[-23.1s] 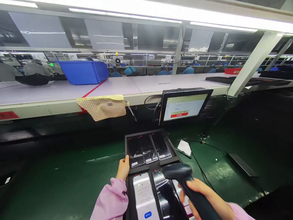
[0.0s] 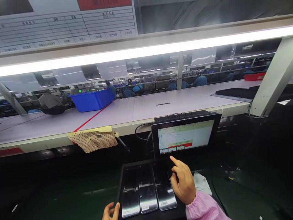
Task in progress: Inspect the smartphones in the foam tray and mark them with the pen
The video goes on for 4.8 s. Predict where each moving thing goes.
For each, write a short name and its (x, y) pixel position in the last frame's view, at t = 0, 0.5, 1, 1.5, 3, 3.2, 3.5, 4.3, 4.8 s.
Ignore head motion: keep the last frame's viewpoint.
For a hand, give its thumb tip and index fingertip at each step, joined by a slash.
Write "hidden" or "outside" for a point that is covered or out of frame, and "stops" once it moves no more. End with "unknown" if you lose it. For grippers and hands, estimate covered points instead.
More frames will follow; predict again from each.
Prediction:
right hand: (176, 173)/(171, 172) (176, 178)/(174, 176) (197, 193)/(195, 184) (177, 176)/(169, 162) unknown

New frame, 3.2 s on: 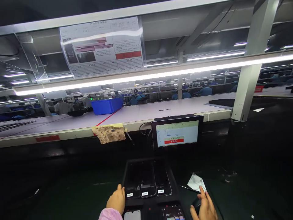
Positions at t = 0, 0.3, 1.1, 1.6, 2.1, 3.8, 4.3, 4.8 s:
black handheld barcode scanner: (197, 207) hidden hidden hidden hidden hidden (193, 192) (172, 196)
right hand: (196, 204)/(196, 191) (171, 166)/(165, 162) (168, 163)/(165, 151) (170, 154)/(169, 147) (171, 160)/(167, 149) unknown

